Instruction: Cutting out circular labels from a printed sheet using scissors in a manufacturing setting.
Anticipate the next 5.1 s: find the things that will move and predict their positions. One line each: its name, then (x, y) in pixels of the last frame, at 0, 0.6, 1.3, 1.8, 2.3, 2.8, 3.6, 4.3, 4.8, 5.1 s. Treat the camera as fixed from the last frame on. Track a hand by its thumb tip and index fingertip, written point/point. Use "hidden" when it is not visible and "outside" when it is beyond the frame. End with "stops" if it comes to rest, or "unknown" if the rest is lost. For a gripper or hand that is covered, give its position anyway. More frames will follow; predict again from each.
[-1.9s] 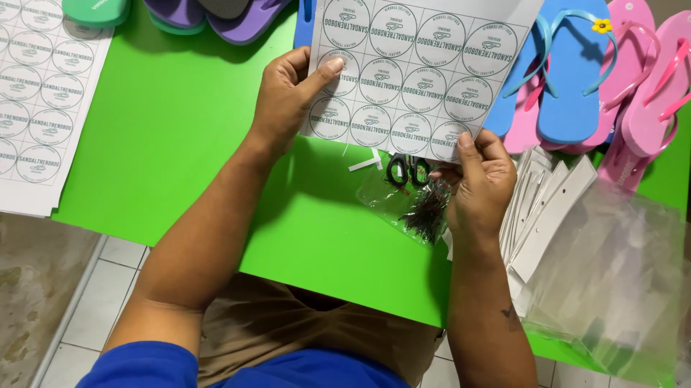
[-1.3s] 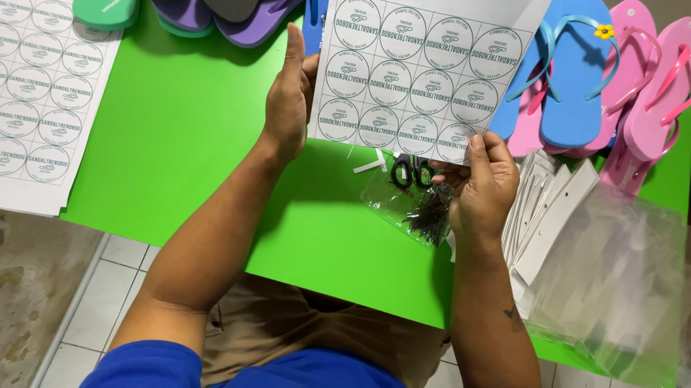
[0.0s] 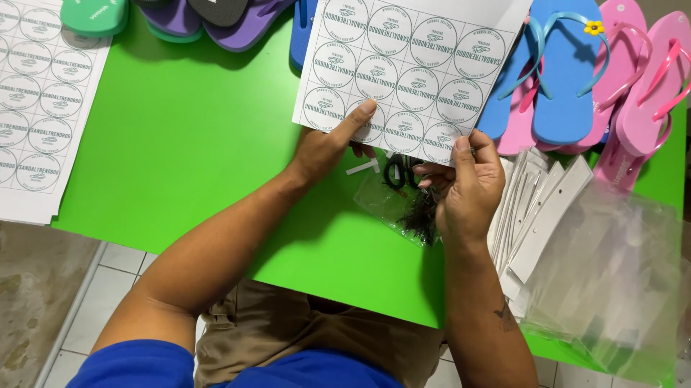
white sheet of printed circular labels: (408, 67) (370, 56) (357, 52) (343, 43) (329, 36) (332, 48) (345, 61) (314, 45) (292, 33) (325, 33)
black-handled scissors: (403, 165) (404, 159) (403, 157) (403, 155) (410, 148) (395, 131) (365, 162) (402, 160) (421, 154) (454, 147)
left hand: (375, 115)/(374, 133) (378, 115)/(386, 137) (373, 109)/(380, 127) (365, 100)/(373, 120) (358, 97)/(366, 112) (371, 105)/(373, 125) (362, 124)/(369, 161) (346, 105)/(353, 122) (336, 74)/(345, 88) (349, 86)/(343, 87)
right hand: (465, 141)/(459, 134) (412, 151)/(427, 163) (404, 165)/(427, 172) (408, 167)/(423, 173) (419, 175)/(426, 181) (409, 168)/(412, 167) (364, 179)/(355, 161) (373, 185)/(378, 169) (409, 175)/(393, 185) (433, 162)/(426, 151)

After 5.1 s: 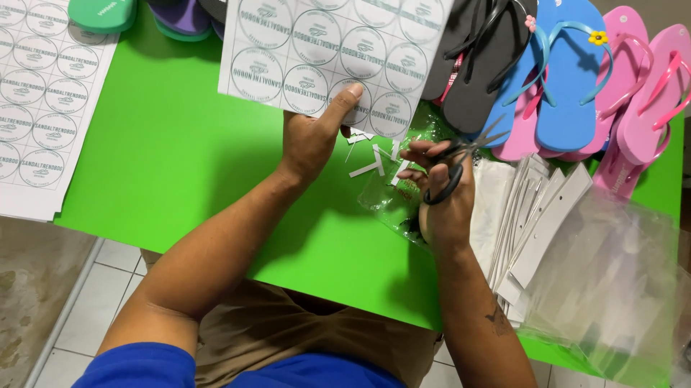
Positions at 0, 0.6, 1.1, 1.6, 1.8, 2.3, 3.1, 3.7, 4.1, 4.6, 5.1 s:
white sheet of printed circular labels: (337, 38) (413, 74) (379, 64) (412, 110) (408, 73) (370, 63) (454, 132) (364, 78) (345, 76) (262, 60) (349, 55)
black-handled scissors: (462, 154) (502, 152) (506, 156) (500, 165) (516, 170) (477, 155) (548, 175) (499, 154) (484, 155) (470, 157) (476, 155)
left hand: (358, 91)/(352, 91) (321, 84)/(365, 95) (359, 73)/(359, 70) (402, 143)/(394, 131) (392, 111)/(389, 103) (375, 103)/(370, 123) (415, 159)/(413, 141) (382, 121)/(391, 143) (393, 115)/(390, 140) (311, 58)/(294, 46) (362, 95)/(365, 103)
right hand: (440, 168)/(433, 156) (458, 148)/(492, 145) (480, 140)/(480, 138) (459, 152)/(509, 151) (474, 147)/(517, 157) (444, 142)/(463, 140) (504, 155)/(499, 137) (476, 140)/(472, 138) (455, 142)/(463, 140) (436, 149)/(454, 143) (467, 148)/(438, 142)

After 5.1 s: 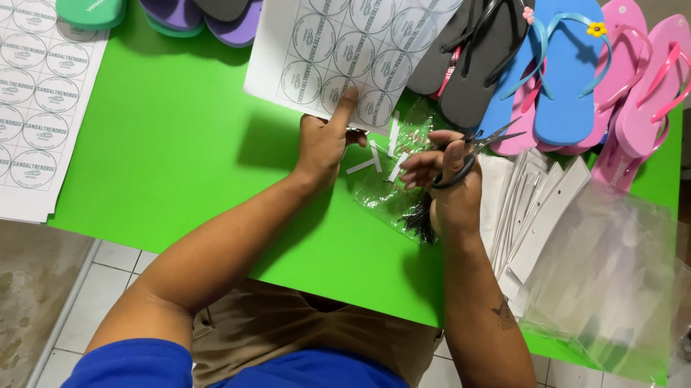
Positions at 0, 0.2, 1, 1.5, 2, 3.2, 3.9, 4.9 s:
white sheet of printed circular labels: (343, 48) (350, 53) (387, 66) (380, 53) (368, 62) (368, 83) stops
black-handled scissors: (473, 149) (434, 154) (385, 191) (390, 190) (396, 180) (403, 171) stops
left hand: (357, 90)/(361, 98) (335, 87)/(348, 110) (373, 105)/(362, 100) (371, 93)/(367, 109) (390, 109)/(380, 104) (394, 123)/(387, 117) (395, 121)/(388, 117) (392, 122)/(382, 117)
right hand: (464, 143)/(435, 137) (427, 150)/(389, 168) (366, 198)/(373, 230) (375, 191)/(369, 225) (385, 180)/(374, 211) (394, 172)/(376, 208) (394, 170)/(376, 207) (389, 167)/(380, 207)

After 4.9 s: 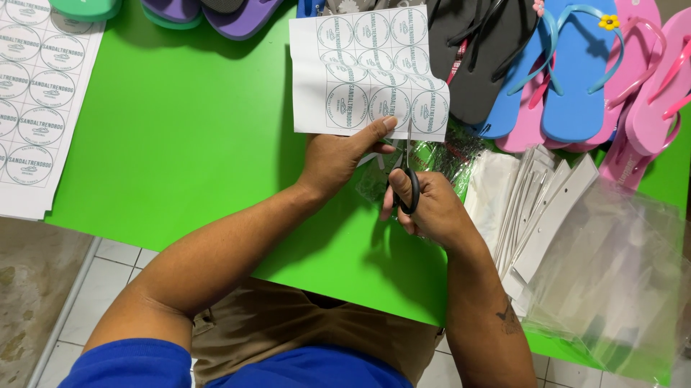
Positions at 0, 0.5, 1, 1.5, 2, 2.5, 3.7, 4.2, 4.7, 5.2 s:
left hand: (397, 118)/(386, 112) (397, 113)/(386, 108) (395, 118)/(384, 115) (395, 119)/(388, 117) (396, 124)/(391, 120) (394, 125)/(389, 120) (398, 130)/(393, 122) (398, 131)/(395, 125) (395, 133)/(393, 129) (394, 140)/(388, 138)

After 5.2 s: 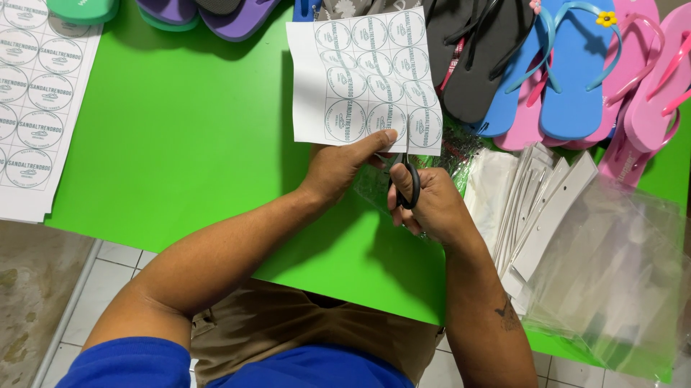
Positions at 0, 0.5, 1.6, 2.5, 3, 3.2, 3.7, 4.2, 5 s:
white sheet of printed circular labels: (363, 81) (367, 86) (377, 86) (362, 81) stops
left hand: (391, 139)/(385, 137) (394, 148)/(384, 151) (319, 101)/(373, 103) (348, 95)/(334, 66) (354, 99)/(336, 68) (355, 99)/(336, 67) (353, 98)/(335, 62) (356, 103)/(342, 70) (358, 105)/(344, 73)
right hand: (395, 161)/(389, 205) (400, 158)/(391, 203) (408, 154)/(398, 201) (387, 180)/(394, 215) stops

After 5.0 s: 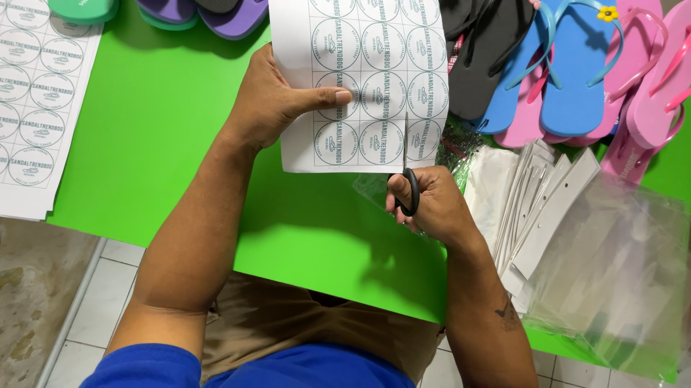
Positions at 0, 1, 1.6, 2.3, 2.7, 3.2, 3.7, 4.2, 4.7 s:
white sheet of printed circular labels: (362, 81) (352, 71) (367, 87) (374, 92) (372, 92) (372, 88) (371, 87) stops
left hand: (354, 101)/(340, 69) (345, 92)/(330, 57) (354, 112)/(347, 76) (361, 116)/(353, 80) (361, 117)/(353, 82) (361, 115)/(352, 81) (361, 113)/(352, 81) (362, 114)/(353, 81) (352, 96)/(345, 69)

